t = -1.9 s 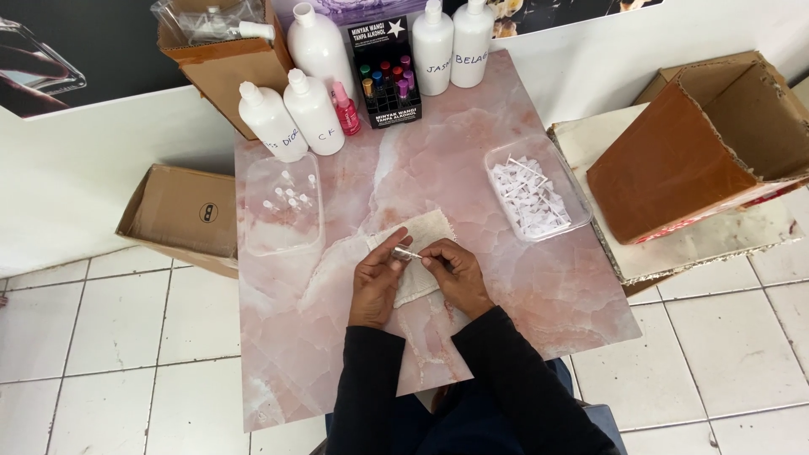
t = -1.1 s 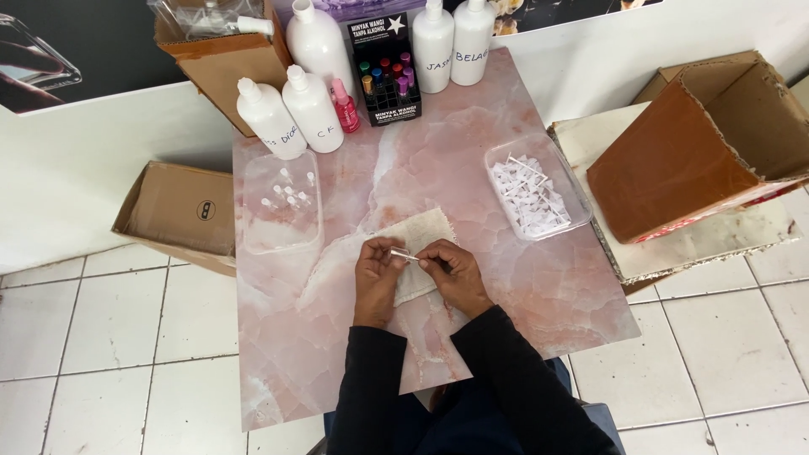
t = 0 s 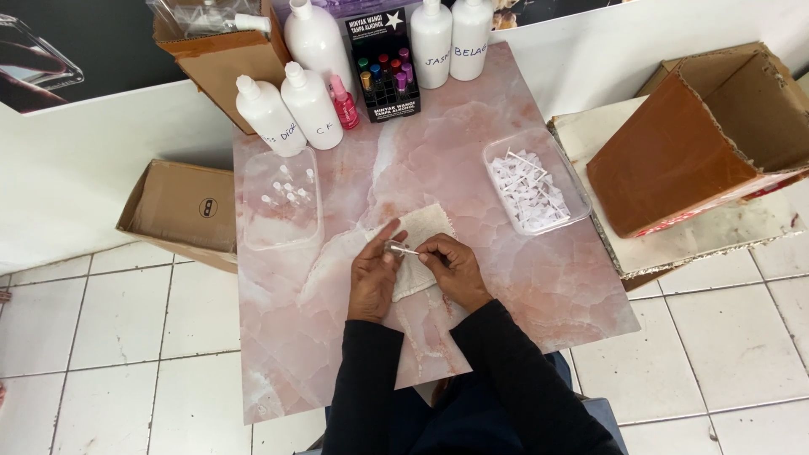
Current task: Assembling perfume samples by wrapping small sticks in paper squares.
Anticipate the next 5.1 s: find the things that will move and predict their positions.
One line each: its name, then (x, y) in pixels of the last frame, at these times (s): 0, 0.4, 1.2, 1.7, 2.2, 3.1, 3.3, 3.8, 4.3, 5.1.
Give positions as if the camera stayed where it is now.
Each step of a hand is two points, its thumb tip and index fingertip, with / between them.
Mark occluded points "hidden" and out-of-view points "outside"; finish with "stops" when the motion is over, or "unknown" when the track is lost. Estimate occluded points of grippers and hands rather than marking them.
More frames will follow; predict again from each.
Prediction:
left hand: (390, 252)/(386, 223) (386, 244)/(385, 237) (395, 249)/(392, 236) (397, 255)/(390, 224) (399, 247)/(392, 246) (391, 247)/(385, 235) (401, 249)/(391, 245) (397, 248)/(393, 235) (384, 240)/(386, 245) (395, 250)/(393, 234)

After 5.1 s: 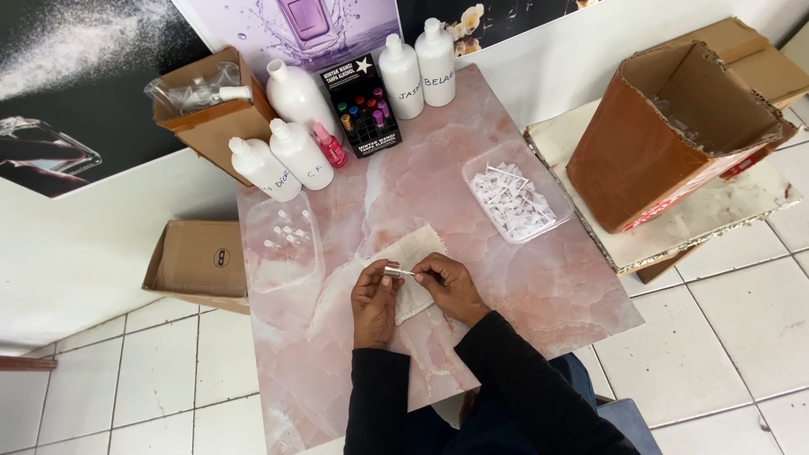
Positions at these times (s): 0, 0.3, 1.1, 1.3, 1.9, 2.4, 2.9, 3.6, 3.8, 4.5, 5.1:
left hand: (390, 275)/(386, 259) (389, 274)/(388, 260) (390, 274)/(385, 257) (385, 273)/(385, 258) (388, 269)/(393, 275) (390, 277)/(390, 265) (389, 273)/(391, 275) (375, 270)/(384, 269) (377, 271)/(387, 276) (384, 273)/(374, 253) (389, 274)/(383, 261)

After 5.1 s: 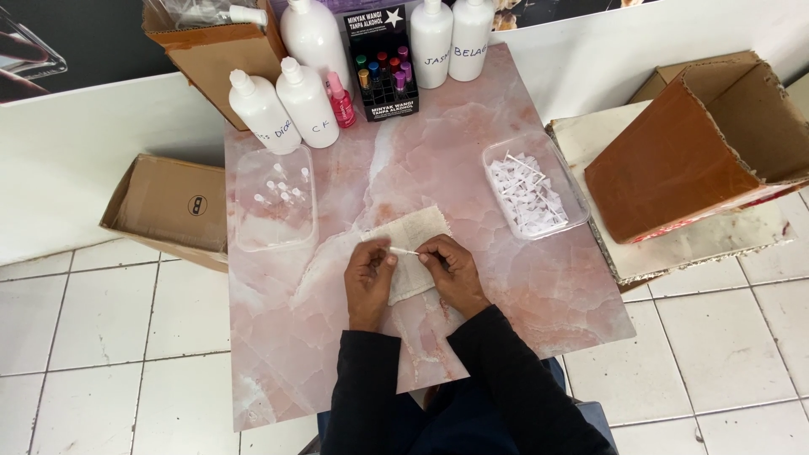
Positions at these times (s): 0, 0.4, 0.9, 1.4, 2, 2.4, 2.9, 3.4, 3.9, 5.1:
white cotton swab: (408, 252) (408, 251) (409, 251) (409, 250) (407, 254) (404, 253) (429, 234) (443, 240) (433, 246) (406, 255)
small clear glass vial: (389, 252) (390, 250) (389, 247) (388, 246) (387, 255) (386, 252) (382, 247) (404, 255) (405, 258) (396, 255)
left hand: (394, 252)/(389, 238) (394, 256)/(396, 241) (390, 250)/(380, 231) (391, 265)/(386, 232) (376, 243)/(389, 244) (390, 253)/(394, 238) (377, 248)/(375, 241) (410, 262)/(398, 252) (408, 261)/(400, 251) (393, 249)/(394, 241)
right hand: (421, 252)/(415, 253) (420, 253)/(415, 254) (420, 252)/(417, 254) (420, 252)/(415, 255) (420, 255)/(415, 257) (417, 255)/(412, 257) (436, 240)/(433, 239) (426, 246)/(429, 246) (419, 253)/(419, 251) (417, 256)/(411, 252)

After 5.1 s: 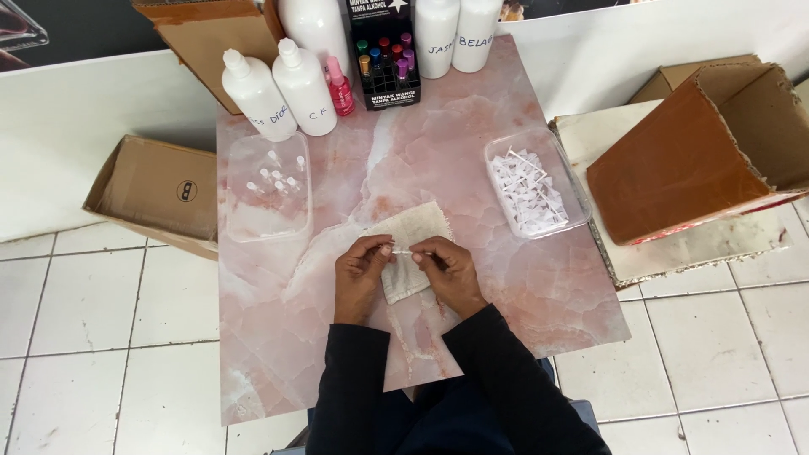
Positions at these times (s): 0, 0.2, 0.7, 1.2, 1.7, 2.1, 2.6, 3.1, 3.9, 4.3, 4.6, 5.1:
white cotton swab: (403, 252) (398, 249) (396, 252) (399, 249) (399, 251) (409, 243) (470, 227) (472, 235) (477, 244) stops
small clear glass vial: (393, 252) (387, 248) (386, 248) (386, 248) (383, 250) (383, 246) (374, 247) (387, 253) (398, 250) hidden hidden hidden
left hand: (390, 245)/(391, 237) (393, 252)/(387, 235) (389, 251)/(385, 233) (395, 255)/(387, 237) (395, 252)/(386, 240) (393, 250)/(378, 242) (385, 250)/(378, 232) (397, 257)/(388, 244) (402, 255)/(397, 239) (405, 255)/(406, 244) (404, 255)/(403, 246) (393, 255)/(387, 234)
right hand: (414, 253)/(408, 249) (413, 251)/(406, 245) (408, 253)/(403, 253) (411, 252)/(404, 253) (413, 254)/(407, 252) (425, 244)/(419, 242) (478, 237)/(480, 234) (470, 253)/(474, 243) (414, 250)/(420, 245) (403, 250)/(405, 242) (415, 241)/(406, 247) (411, 255)/(394, 251)

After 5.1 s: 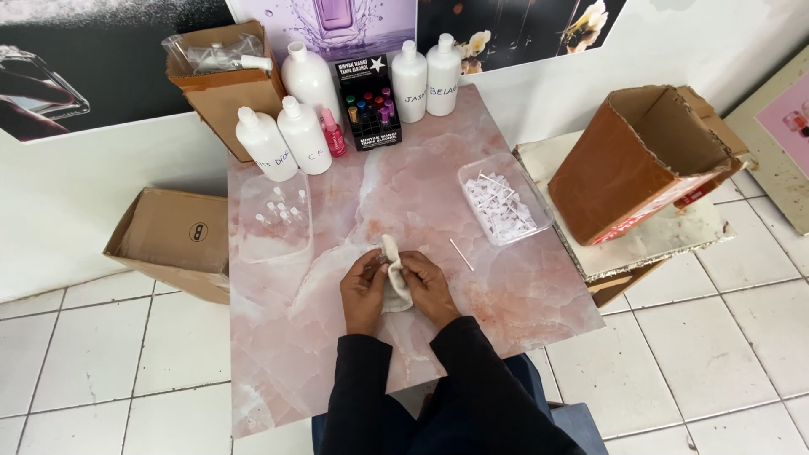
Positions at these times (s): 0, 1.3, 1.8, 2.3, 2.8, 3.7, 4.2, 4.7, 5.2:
off-white square cloth: (394, 272) (395, 270) (398, 275) (399, 275) (397, 271) (391, 262) (379, 268) (387, 282) (391, 289)
left hand: (386, 266)/(380, 248) (391, 271)/(393, 260) (398, 275)/(392, 264) (392, 270)/(393, 258) (391, 267)/(388, 255) (388, 266)/(381, 256) (379, 274)/(384, 267) stops
right hand: (402, 265)/(387, 262) (405, 258)/(398, 258) (403, 262)/(397, 261) (401, 261)/(396, 258) (399, 264)/(393, 259) (396, 268)/(416, 227) (391, 274)/(382, 257) (393, 265)/(384, 260) (394, 264)/(382, 267)

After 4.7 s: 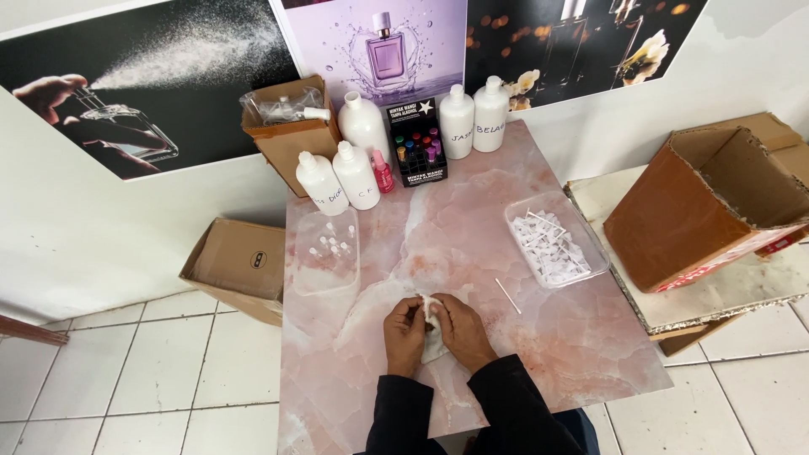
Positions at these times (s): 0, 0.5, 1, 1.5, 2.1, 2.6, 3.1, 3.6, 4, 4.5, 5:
off-white square cloth: (430, 324) (433, 331) (428, 313) (438, 323) (436, 323) (436, 314) (441, 316) (438, 320) (434, 324) (412, 315) (425, 316)
left hand: (423, 306)/(430, 306) (429, 310)/(430, 304) (424, 308)/(424, 296) (417, 304)/(422, 296) (428, 308)/(431, 289) (437, 318)/(434, 315) (426, 306)/(422, 293) (431, 311)/(430, 290) (408, 305)/(403, 283) (432, 316)/(403, 300) (438, 314)/(433, 304)
right hand: (436, 305)/(427, 300) (437, 306)/(425, 308) (442, 314)/(432, 293) (448, 299)/(442, 287) (437, 308)/(434, 305) (443, 306)/(437, 302) (451, 295)/(442, 297) (438, 309)/(437, 288) (443, 305)/(435, 305) (430, 295)/(434, 284) (441, 304)/(437, 302)

